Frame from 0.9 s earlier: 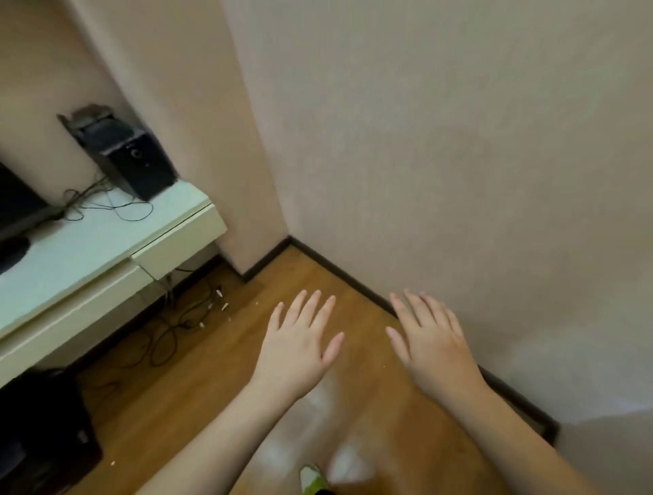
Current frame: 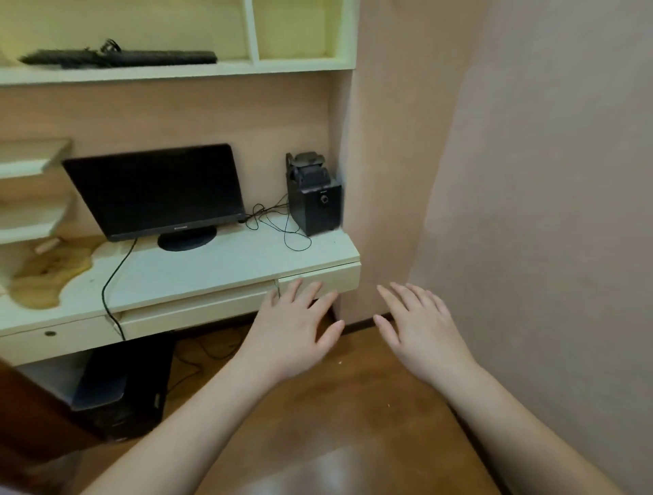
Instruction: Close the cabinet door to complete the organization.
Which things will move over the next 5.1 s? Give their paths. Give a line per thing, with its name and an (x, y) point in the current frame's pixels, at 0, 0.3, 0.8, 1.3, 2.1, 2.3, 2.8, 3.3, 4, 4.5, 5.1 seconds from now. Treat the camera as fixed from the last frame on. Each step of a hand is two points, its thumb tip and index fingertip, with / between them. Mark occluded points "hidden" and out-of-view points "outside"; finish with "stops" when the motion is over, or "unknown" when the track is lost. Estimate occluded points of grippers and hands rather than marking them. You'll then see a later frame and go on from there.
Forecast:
left hand: (341, 319)/(336, 285) (380, 234)/(373, 203) (394, 140)/(380, 116) (329, 65)/(320, 46) outside outside outside outside outside outside outside
right hand: (379, 316)/(383, 291) (397, 231)/(394, 203) (415, 133)/(407, 111) (339, 79)/(336, 53) outside outside outside outside outside outside outside

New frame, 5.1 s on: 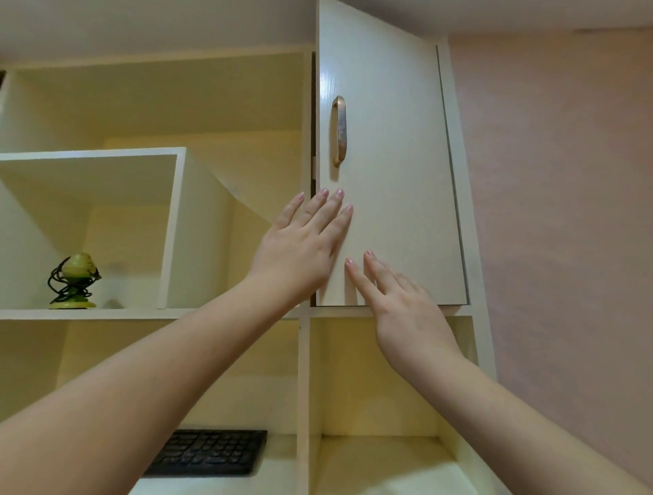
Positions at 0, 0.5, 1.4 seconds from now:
left hand: (343, 234)/(350, 192) (335, 238)/(346, 202) (337, 249)/(337, 226)
right hand: (388, 296)/(352, 247) (350, 304)/(347, 270) (344, 292)/(350, 266)

